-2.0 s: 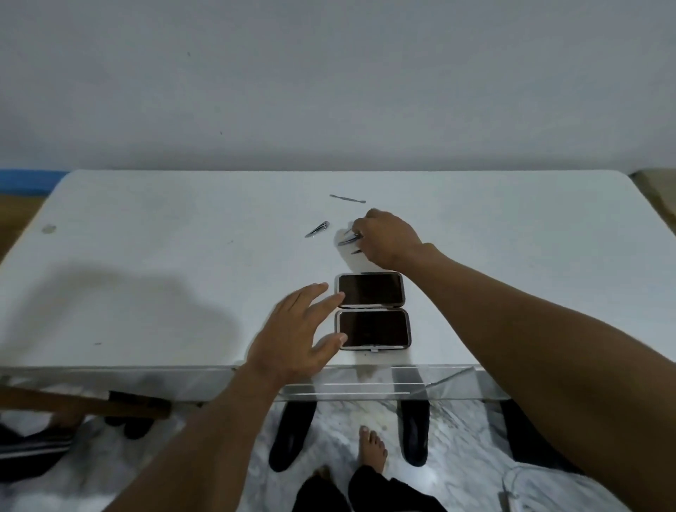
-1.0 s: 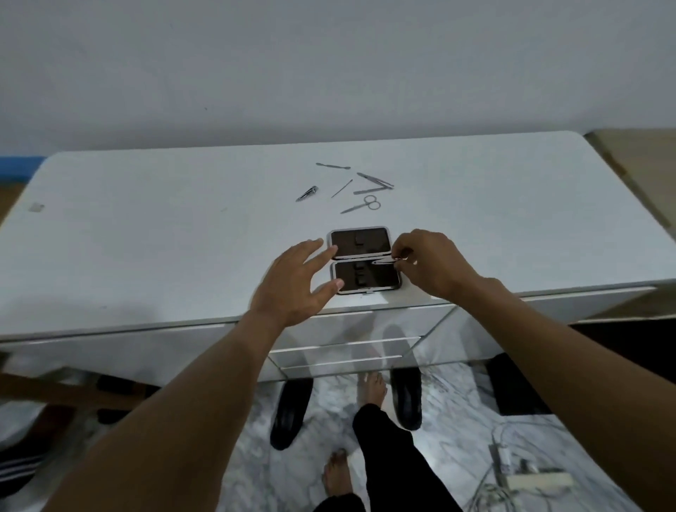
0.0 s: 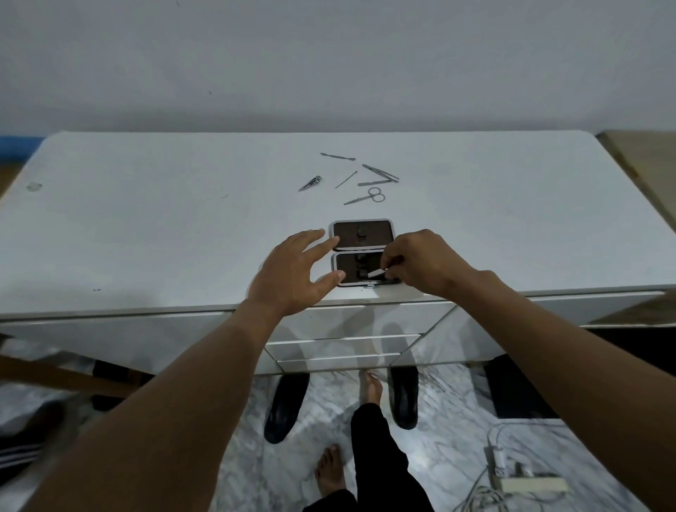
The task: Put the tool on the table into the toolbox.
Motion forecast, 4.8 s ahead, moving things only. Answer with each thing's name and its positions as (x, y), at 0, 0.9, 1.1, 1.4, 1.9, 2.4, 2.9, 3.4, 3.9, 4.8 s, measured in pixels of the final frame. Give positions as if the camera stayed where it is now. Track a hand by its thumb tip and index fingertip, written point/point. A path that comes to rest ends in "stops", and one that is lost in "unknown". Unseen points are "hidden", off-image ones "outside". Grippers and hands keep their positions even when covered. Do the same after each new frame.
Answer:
large silver nail clipper: (378, 272) (357, 274) stops
slanted silver nail clipper: (311, 184) (311, 184) (311, 184) (311, 184) (309, 183) (310, 170) (360, 193) (387, 250) (379, 255) (359, 258)
right hand: (390, 273)/(384, 268) (377, 273)/(368, 269) (370, 262)/(370, 264) (354, 211)/(353, 216) (327, 180)/(317, 181) (321, 171)/(327, 178) (368, 196)/(361, 198) (390, 249)/(385, 245) (389, 255)/(384, 252) (380, 255)/(368, 254)

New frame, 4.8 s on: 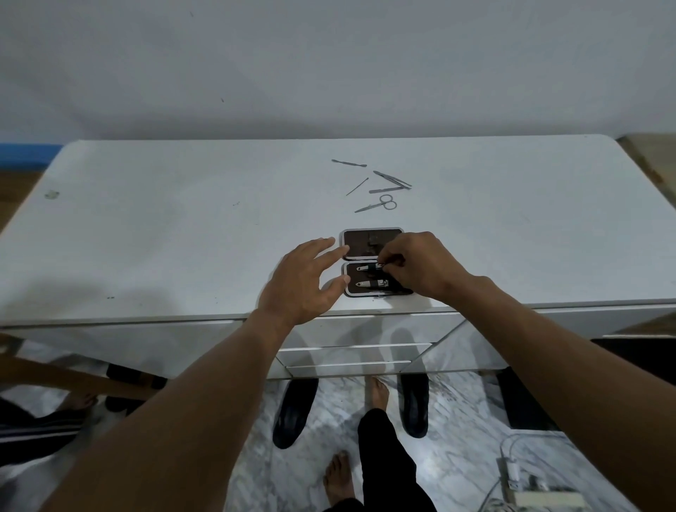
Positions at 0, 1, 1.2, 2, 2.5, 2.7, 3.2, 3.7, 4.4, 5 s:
small silver scissors: (378, 205) (378, 205) (378, 205) (379, 200) (377, 202) (378, 200) (388, 225) (404, 272) (386, 276) (377, 276)
right hand: (391, 265)/(379, 264) (388, 265)/(379, 262) (389, 266)/(379, 262) (404, 196)/(397, 205) (392, 198)/(394, 199) (395, 202)/(397, 202) (412, 229)/(416, 231) (428, 270)/(432, 268) (412, 266)/(416, 263) (401, 268)/(404, 268)

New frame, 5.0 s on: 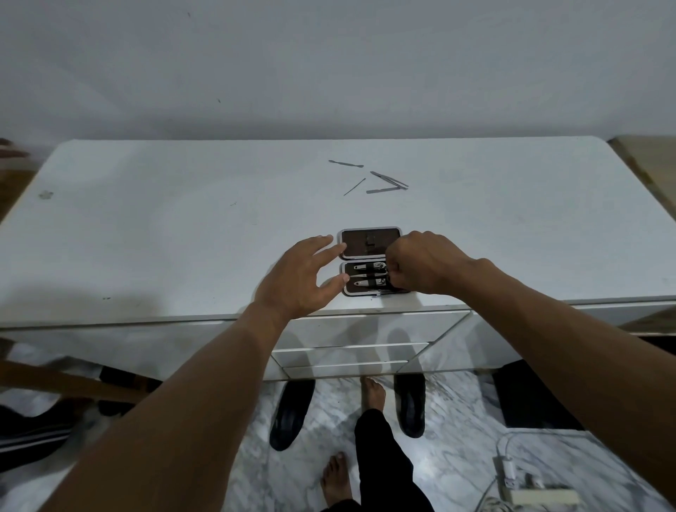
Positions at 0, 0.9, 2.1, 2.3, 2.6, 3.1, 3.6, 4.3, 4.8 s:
silver tweezers: (389, 179) (389, 179) (389, 179) (374, 170) (373, 175) (389, 233) (395, 242) (374, 243) (368, 244)
right hand: (399, 268)/(402, 267) (399, 265)/(402, 273) (395, 169)/(392, 167) (387, 164)/(390, 161) (378, 171)/(377, 165) (390, 234)/(400, 231) (406, 237)/(407, 234) (398, 235)/(382, 237) (390, 237)/(376, 238)

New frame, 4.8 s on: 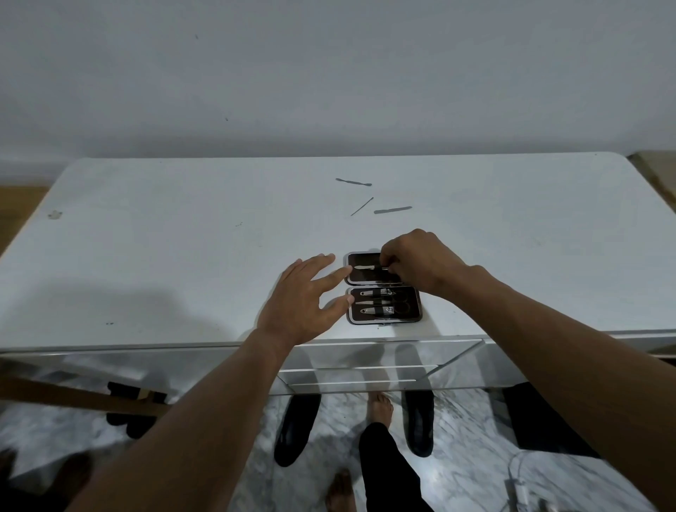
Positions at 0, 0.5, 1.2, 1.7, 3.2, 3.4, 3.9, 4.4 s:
flat metal nail file: (393, 210) (393, 210) (393, 210) (384, 208) (401, 274) (399, 275) stops
right hand: (398, 262)/(384, 263) (399, 261)/(385, 262) (406, 218)/(405, 218) (400, 202)/(398, 201) (412, 267)/(409, 266) (410, 271)/(415, 271) (422, 268)/(404, 268) (424, 271)/(401, 268)

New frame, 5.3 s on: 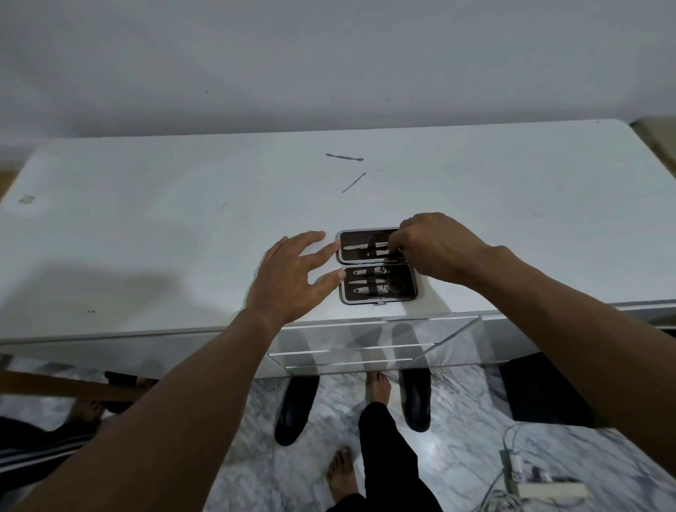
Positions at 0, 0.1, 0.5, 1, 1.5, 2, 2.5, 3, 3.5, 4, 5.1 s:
flat metal nail file: (384, 252) (389, 252) (390, 251) (377, 253) (371, 253) stops
double-ended metal cuticle pusher: (344, 157) (344, 157) (344, 157) (344, 157) (344, 157) (344, 157) (344, 157) (344, 157) (344, 157) (344, 157) (348, 177)
right hand: (411, 244)/(397, 247) (414, 245)/(401, 247) (421, 242)/(406, 242) (402, 245)/(394, 251) (396, 243)/(389, 247) (396, 246)/(376, 248) (396, 246)/(377, 248) (401, 245)/(385, 245) (389, 205)/(384, 212) (360, 156)/(361, 162) (361, 176)/(355, 179)

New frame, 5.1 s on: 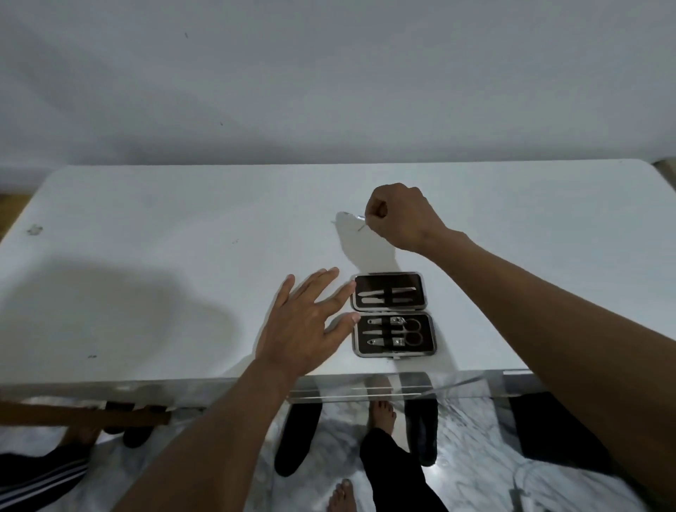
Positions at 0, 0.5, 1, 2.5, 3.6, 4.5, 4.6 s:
double-ended metal cuticle pusher: (364, 219) (414, 287) (412, 289) (382, 282) stops
thin metal ear pick: (362, 227) (362, 227) (362, 227) (362, 227) (364, 224) (376, 209) (387, 212)
left hand: (352, 311)/(348, 280) (353, 315)/(349, 280) (356, 326)/(349, 282) (357, 323)/(351, 280) stops
right hand: (378, 219)/(372, 221) (420, 290)/(415, 286) (436, 287)/(412, 283) (404, 276)/(391, 277) (378, 219)/(363, 214) (369, 219)/(379, 223) (381, 224)/(379, 224)

